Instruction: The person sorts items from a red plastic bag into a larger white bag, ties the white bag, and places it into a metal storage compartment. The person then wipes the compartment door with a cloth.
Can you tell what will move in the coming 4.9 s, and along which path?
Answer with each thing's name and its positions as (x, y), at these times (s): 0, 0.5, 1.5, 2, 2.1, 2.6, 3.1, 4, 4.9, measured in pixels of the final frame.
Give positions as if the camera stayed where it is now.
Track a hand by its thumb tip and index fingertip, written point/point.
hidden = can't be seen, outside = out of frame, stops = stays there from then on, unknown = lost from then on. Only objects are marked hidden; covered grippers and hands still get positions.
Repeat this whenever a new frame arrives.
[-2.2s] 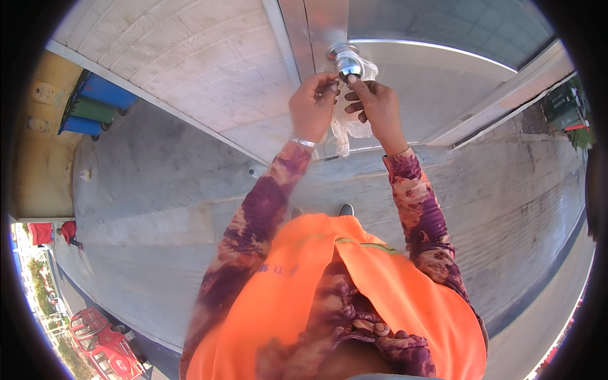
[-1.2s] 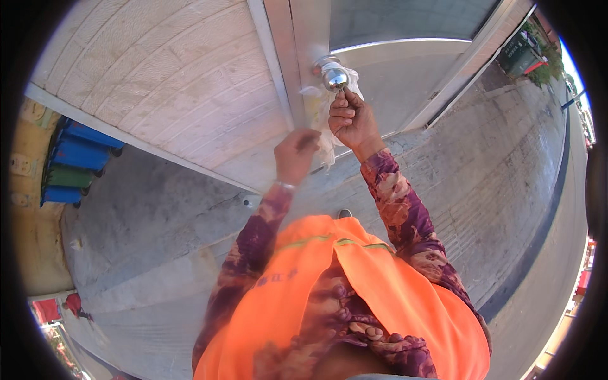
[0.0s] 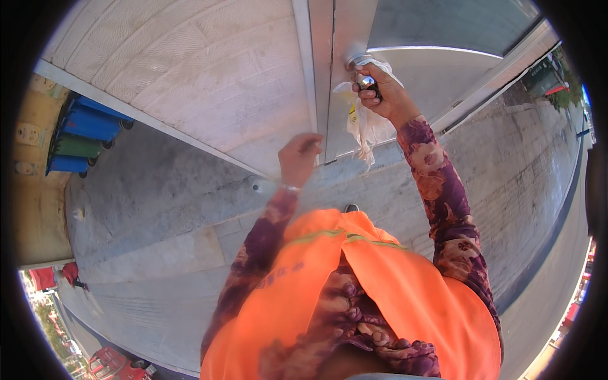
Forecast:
white plastic bag with yellow print: (361, 120) (361, 120) (360, 119) (369, 120) (376, 122) (371, 95) (368, 66) (356, 79) (358, 80)
left hand: (315, 142)/(317, 137) (334, 128)/(335, 120) (303, 76)/(296, 73) (360, 94)/(369, 78) (364, 95)/(372, 78) (357, 80)/(357, 69) (369, 98)/(368, 76) (345, 99)/(327, 76) (357, 51)/(339, 65)
right hand: (359, 65)/(353, 68) (374, 66)/(358, 83) (375, 69)/(376, 64) (394, 70)/(388, 72) (399, 107)/(396, 106) (413, 83)/(398, 76) (407, 77)/(395, 64) (362, 98)/(365, 70) (363, 89)/(352, 76)

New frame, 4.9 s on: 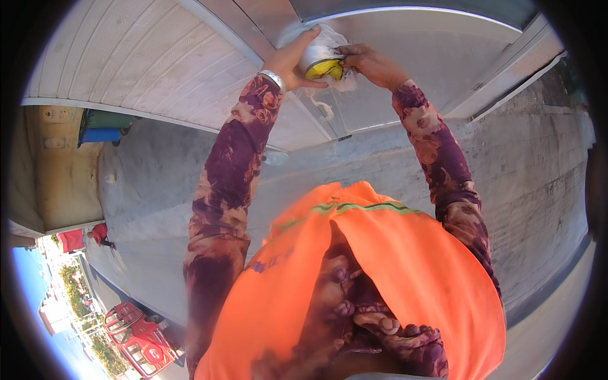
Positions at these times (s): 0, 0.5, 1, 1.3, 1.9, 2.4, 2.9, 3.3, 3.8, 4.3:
white plastic bag with yellow print: (324, 59) (314, 55) (306, 54) (306, 53) (313, 54) (315, 55) (323, 53) (324, 64) (323, 51) (326, 53)
left hand: (319, 27)/(314, 43) (309, 33)/(314, 43) (299, 35)/(308, 40) (305, 35)/(309, 39) (305, 34)/(308, 39) (307, 32)/(311, 37) (318, 33)/(316, 38) (331, 50)/(325, 40) (294, 61)/(309, 52) (300, 48)/(301, 54)
right hand: (344, 67)/(335, 53) (333, 50)/(342, 55) (326, 56)/(325, 51) (295, 92)/(308, 84) (351, 93)/(350, 92) (328, 88)/(329, 88) (369, 33)/(361, 37) (284, 29)/(290, 30) (278, 75)/(280, 69) (313, 74)/(317, 73)

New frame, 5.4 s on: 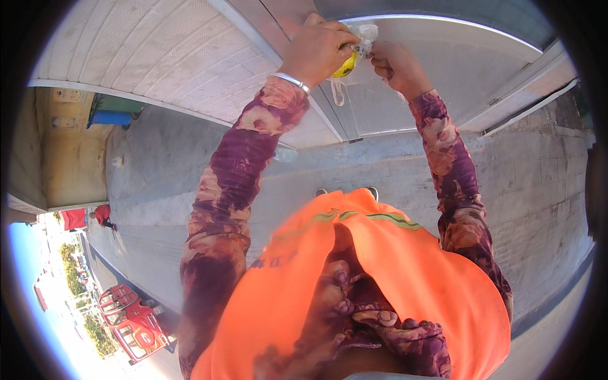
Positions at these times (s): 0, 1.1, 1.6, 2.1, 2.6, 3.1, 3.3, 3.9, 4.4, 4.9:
white plastic bag with yellow print: (350, 57) (363, 43) (371, 49) (350, 59) (326, 54) (325, 56) (323, 55) (328, 62) (323, 59) (323, 56)
left hand: (348, 47)/(355, 38) (335, 5)/(333, 9) (382, 25)/(380, 21) (369, 34)/(354, 34) (321, 36)/(332, 31) (323, 29)/(331, 27) (313, 32)/(322, 25) (326, 34)/(329, 33) (302, 46)/(312, 34) (313, 42)/(309, 41)
right hand: (371, 45)/(372, 54) (376, 24)/(388, 35) (388, 23)/(390, 29) (362, 4)/(358, 16) (345, 41)/(346, 43) (341, 36)/(336, 27) (343, 37)/(330, 24) (346, 32)/(337, 26) (337, 37)/(338, 35) (345, 54)/(345, 48)

